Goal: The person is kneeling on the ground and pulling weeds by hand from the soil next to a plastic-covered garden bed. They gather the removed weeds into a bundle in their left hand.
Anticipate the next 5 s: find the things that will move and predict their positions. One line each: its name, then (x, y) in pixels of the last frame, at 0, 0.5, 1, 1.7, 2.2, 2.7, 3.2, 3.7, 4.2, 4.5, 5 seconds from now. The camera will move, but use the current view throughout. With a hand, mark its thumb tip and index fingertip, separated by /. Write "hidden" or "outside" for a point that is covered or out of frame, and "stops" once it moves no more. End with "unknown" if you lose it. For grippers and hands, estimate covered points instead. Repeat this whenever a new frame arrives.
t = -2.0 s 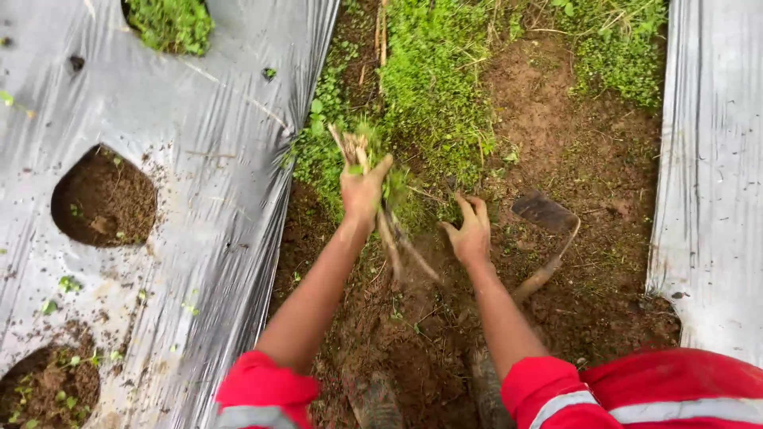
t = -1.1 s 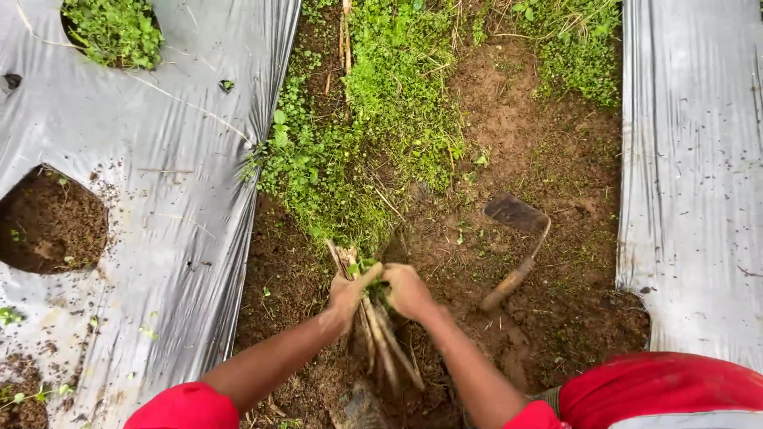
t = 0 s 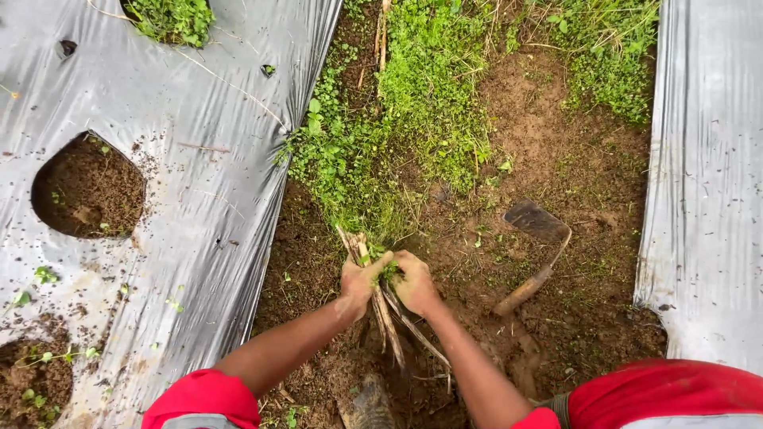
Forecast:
bundle of green weeds and dry stalks: (376, 281) (367, 289) (367, 285) (363, 279) (363, 280) (363, 279) (363, 278) (363, 278) (364, 277) (364, 278) (358, 283)
left hand: (393, 254)/(353, 254) (381, 268)/(342, 265) (376, 264)/(340, 259) (374, 262)/(343, 256) (373, 260)/(340, 255) (373, 262)/(340, 256) (377, 261)/(342, 254) (376, 261)/(345, 254) (376, 262)/(357, 255) (375, 263)/(357, 255) (373, 246)/(337, 260)
right hand: (398, 277)/(388, 264) (412, 205)/(414, 200) (405, 221)/(404, 218) (405, 232)/(401, 225) (432, 207)/(437, 199) (404, 234)/(410, 220) (436, 208)/(443, 203) (426, 228)/(421, 222) (416, 243)/(437, 214) (449, 217)/(454, 209) (370, 279)/(370, 254)

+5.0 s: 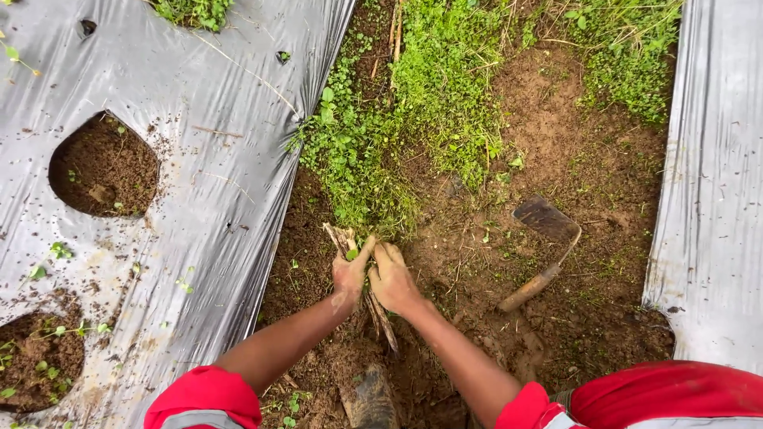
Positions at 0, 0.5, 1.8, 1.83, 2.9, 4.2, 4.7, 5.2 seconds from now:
bundle of green weeds and dry stalks: (361, 274) (368, 286) (358, 290) (356, 289) (339, 302) (346, 302) (344, 297) (342, 295)
left hand: (377, 237)/(340, 250) (392, 260)/(355, 260) (367, 272)/(337, 272) (363, 271)/(335, 271) (349, 272)/(315, 292) (359, 269)/(320, 286) (351, 270)/(318, 288) (352, 270)/(319, 289)
right hand: (374, 270)/(374, 246) (401, 217)/(416, 193) (414, 215)/(413, 211) (415, 215)/(415, 211) (383, 217)/(384, 206) (377, 212)/(385, 205) (361, 236)/(360, 211) (383, 253)/(371, 247)

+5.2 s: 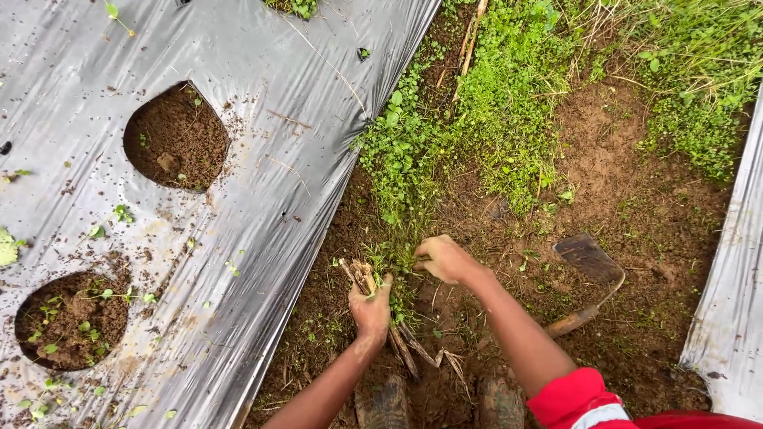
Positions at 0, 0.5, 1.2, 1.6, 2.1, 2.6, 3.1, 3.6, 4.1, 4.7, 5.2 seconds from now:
left hand: (397, 277)/(355, 289) (399, 277)/(355, 288) (388, 279)/(350, 288) (390, 281)/(352, 288) (390, 278)/(350, 286) (395, 260)/(352, 272) (394, 282)/(353, 282) (393, 289)/(357, 282) (400, 282)/(359, 284) stops
right hand: (427, 265)/(414, 257) (399, 205)/(398, 200) (391, 187)/(394, 176) (421, 245)/(409, 244) (430, 219)/(422, 216) (393, 293)/(382, 266) (378, 205)/(397, 190) (437, 198)/(436, 198) (403, 195)/(400, 194) (397, 229)/(391, 228) (383, 191)/(385, 185)

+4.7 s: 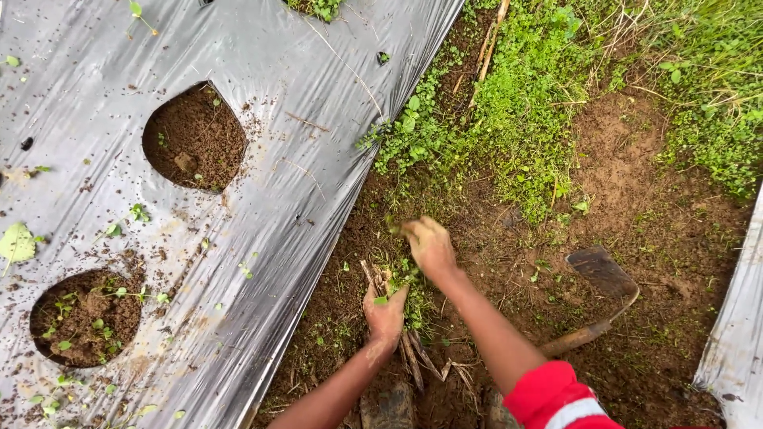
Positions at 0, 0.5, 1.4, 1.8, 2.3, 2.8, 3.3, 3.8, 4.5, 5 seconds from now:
right hand: (409, 234)/(404, 232) (397, 196)/(399, 189) (418, 208)/(434, 197) (429, 224)/(427, 220) (448, 204)/(445, 199) (454, 196)/(454, 190) (465, 208)/(479, 204) (426, 239)/(433, 227) (425, 250)/(424, 233) (452, 260)/(450, 244)

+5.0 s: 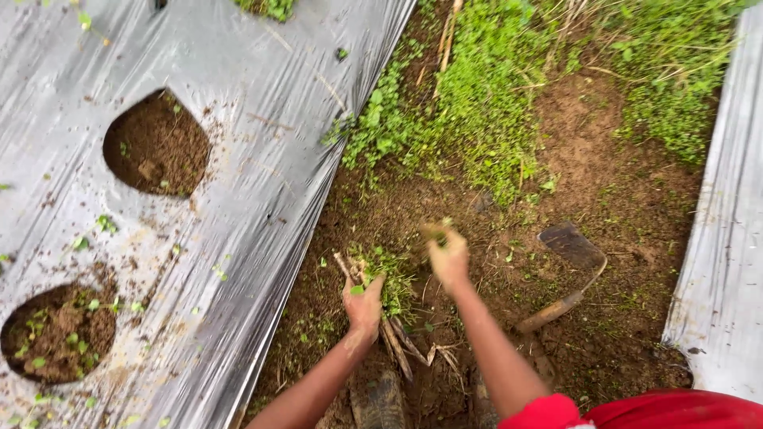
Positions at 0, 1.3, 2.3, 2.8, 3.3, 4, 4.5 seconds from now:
bundle of green weeds and dry stalks: (373, 293) (492, 209) (414, 224) (404, 224) (401, 227) (393, 225) (389, 226)
left hand: (389, 277)/(350, 280) (526, 201)/(502, 181) (431, 196)/(382, 217) (423, 199)/(381, 218) (415, 200)/(372, 221) (396, 190)/(361, 219) (401, 195)/(363, 222)
right hand: (426, 247)/(423, 232) (531, 205)/(509, 200) (446, 206)/(458, 192) (430, 182)/(427, 180) (435, 155)/(438, 146) (428, 213)/(417, 208) (412, 171)/(410, 162)

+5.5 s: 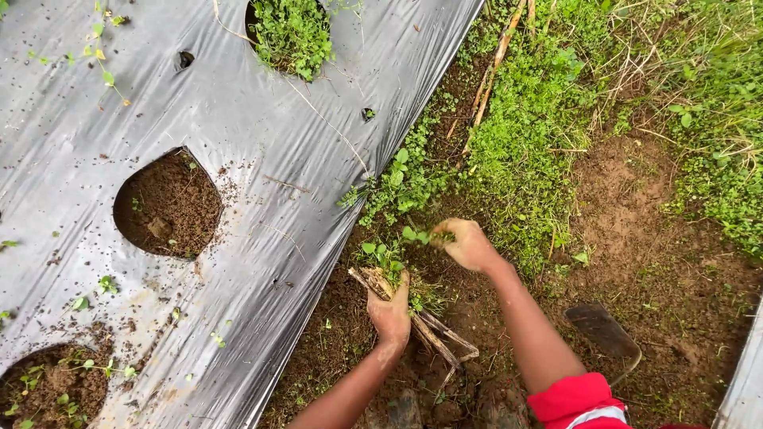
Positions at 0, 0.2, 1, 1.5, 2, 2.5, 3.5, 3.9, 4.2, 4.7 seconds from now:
bundle of green weeds and dry stalks: (398, 298) (397, 297) (399, 295) (401, 299) (404, 299) (407, 305) (411, 287) (416, 302) (395, 290) (413, 297)
long curved dry stalk: (495, 66) (495, 66) (495, 66) (495, 66) (502, 67) (518, 43) (457, 170) (497, 167) (501, 197) (470, 262)
left hand: (413, 277)/(369, 289) (412, 277)/(367, 289) (416, 278)/(362, 283) (416, 285)/(365, 279) (418, 287)/(369, 279) (421, 293)/(372, 283) (440, 274)/(381, 255) (441, 308)/(395, 270) (406, 283)/(374, 275) (424, 303)/(392, 275)
right hand: (446, 244)/(432, 235) (445, 195)/(457, 172) (419, 304)/(411, 256) (463, 147)/(502, 141) (486, 117)/(493, 103) (484, 76)/(504, 79) (444, 302)/(430, 283) (471, 230)/(428, 211) (465, 241)/(454, 234) (431, 243)/(423, 224)

